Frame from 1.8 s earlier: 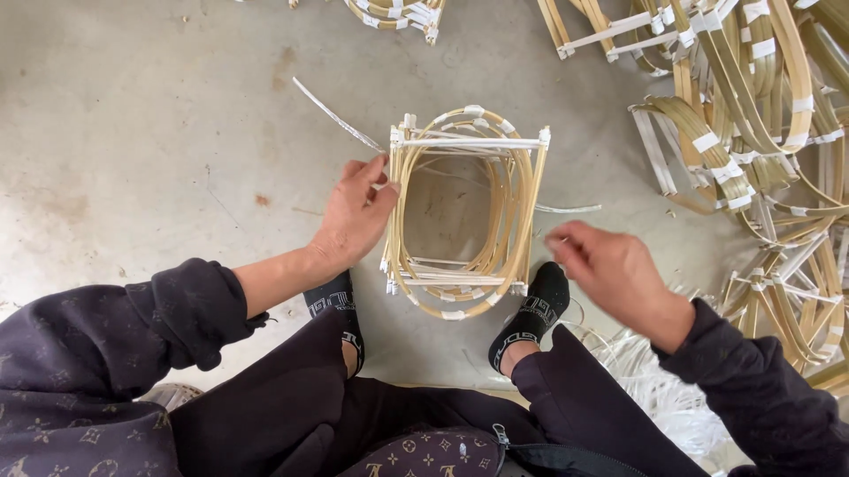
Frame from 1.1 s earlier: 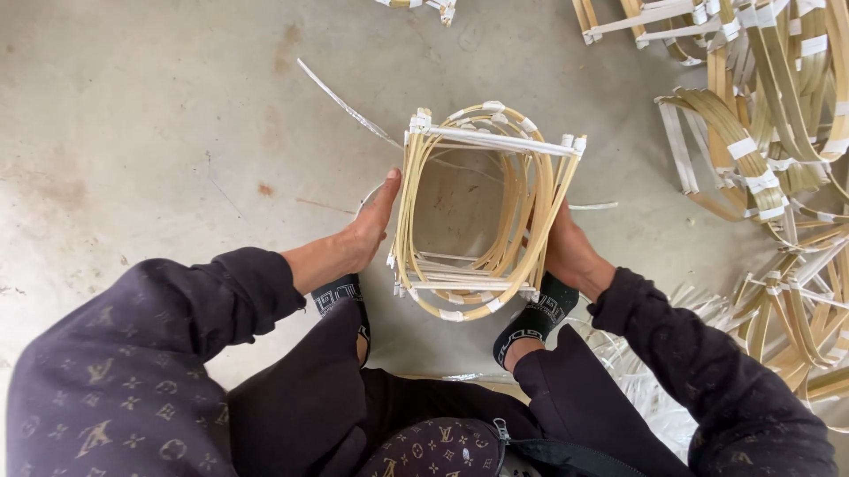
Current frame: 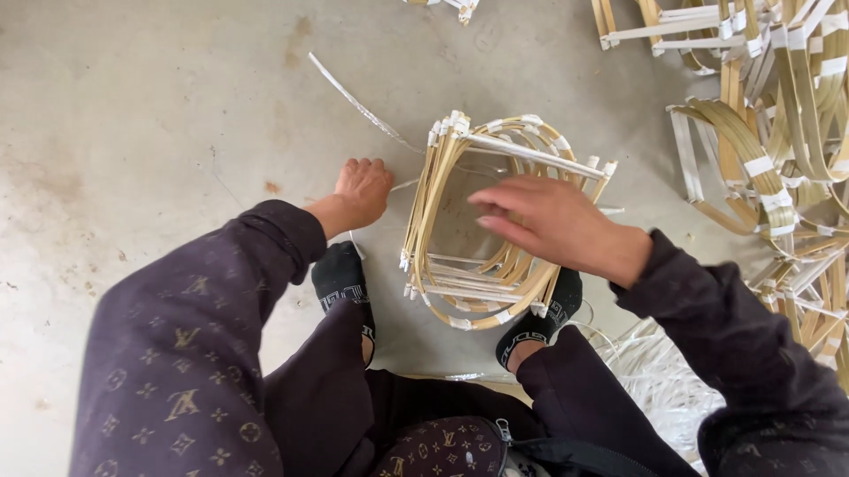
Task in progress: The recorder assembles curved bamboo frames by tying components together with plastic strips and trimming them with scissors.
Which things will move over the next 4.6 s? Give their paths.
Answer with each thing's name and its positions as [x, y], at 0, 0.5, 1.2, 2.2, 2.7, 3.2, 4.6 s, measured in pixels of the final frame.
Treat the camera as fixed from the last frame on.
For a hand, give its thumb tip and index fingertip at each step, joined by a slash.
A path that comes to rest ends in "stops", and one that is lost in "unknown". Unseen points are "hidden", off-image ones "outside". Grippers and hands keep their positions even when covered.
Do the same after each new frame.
white plastic strip: [399, 186] [392, 205] [433, 224] [422, 210] [431, 210] [444, 212] [457, 205]
left hand: [376, 196]/[379, 191] [342, 215]/[360, 206] [422, 231]/[429, 224] [408, 181]/[413, 177] [425, 199]/[428, 198] [445, 214]/[452, 210] [428, 173]/[442, 196]
right hand: [489, 225]/[478, 201] [466, 197]/[465, 192] [487, 252]/[472, 247] [491, 195]/[472, 194] [467, 220]/[453, 220] [467, 232]/[450, 216] [519, 177]/[504, 190]

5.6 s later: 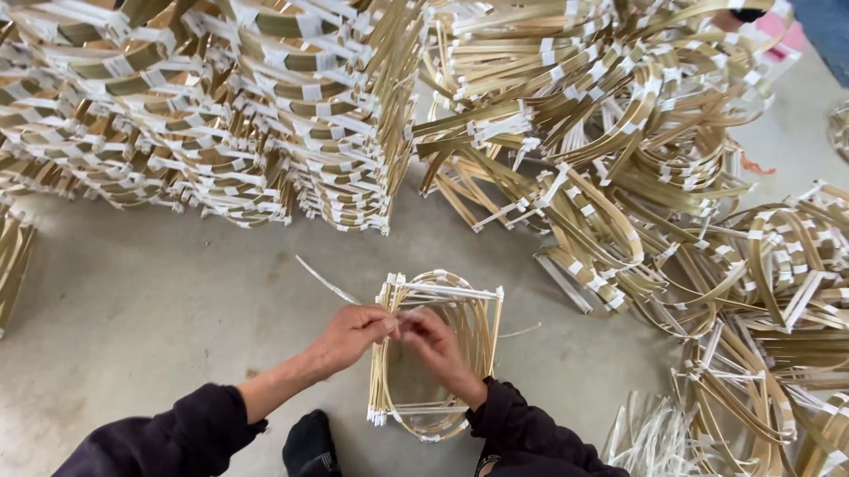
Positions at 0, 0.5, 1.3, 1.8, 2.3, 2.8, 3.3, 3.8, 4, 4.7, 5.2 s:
white plastic strip: [395, 325] [393, 335] [386, 339] [383, 341] [384, 343] [382, 316] stops
long white plastic strip: [353, 301] [353, 301] [353, 301] [353, 301] [353, 301] [353, 301] [468, 340] [479, 355] [480, 347] [498, 329] [492, 348]
left hand: [394, 331]/[394, 344] [393, 349]/[392, 330] [380, 343]/[375, 343] [380, 340]/[378, 337] [376, 346]/[370, 342] [428, 369]/[430, 350] [410, 343]/[420, 324] [411, 352]/[419, 348] [406, 357]/[400, 350] [491, 385]/[498, 337] [493, 354]/[490, 363]
right hand: [410, 333]/[401, 326] [399, 344]/[395, 340] [392, 339]/[393, 340] [391, 342]/[385, 345] [400, 339]/[395, 333] [523, 292]/[521, 282] [491, 350]/[495, 347] [549, 366]/[540, 365] [542, 354]/[531, 341] [512, 360]/[512, 352] [496, 358]/[484, 337]

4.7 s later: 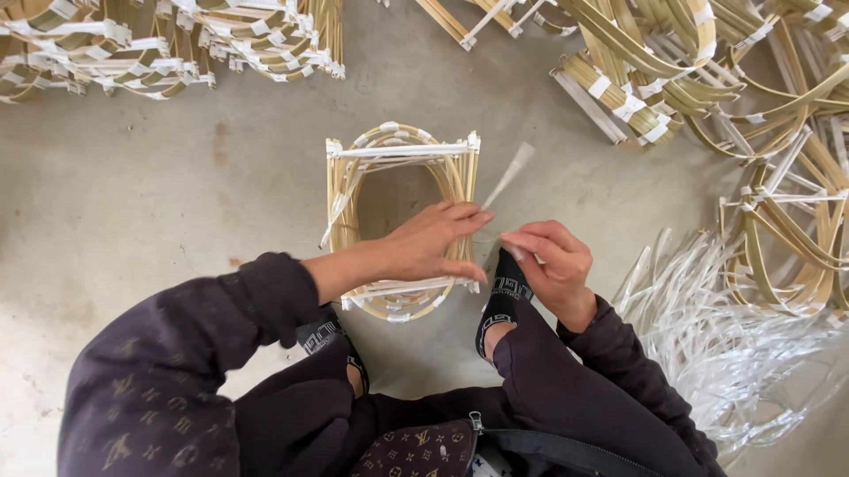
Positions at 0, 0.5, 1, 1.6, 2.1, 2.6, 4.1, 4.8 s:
long white plastic strip: [488, 205] [489, 224] [484, 212] [483, 198] [475, 208] [508, 196] [486, 203] [480, 208]
left hand: [482, 272]/[491, 213] [488, 233]/[488, 241] [481, 237]/[489, 233] [472, 225]/[468, 234] [473, 215]/[456, 243] [502, 206]/[492, 220] [481, 208]/[475, 206] [476, 220]/[469, 213]
right hand: [509, 239]/[507, 231] [496, 235]/[482, 210] [488, 216]/[479, 215] [499, 173]/[490, 180] [491, 151]/[488, 159] [536, 195]/[525, 192] [488, 213]/[486, 209] [491, 200]/[490, 192]

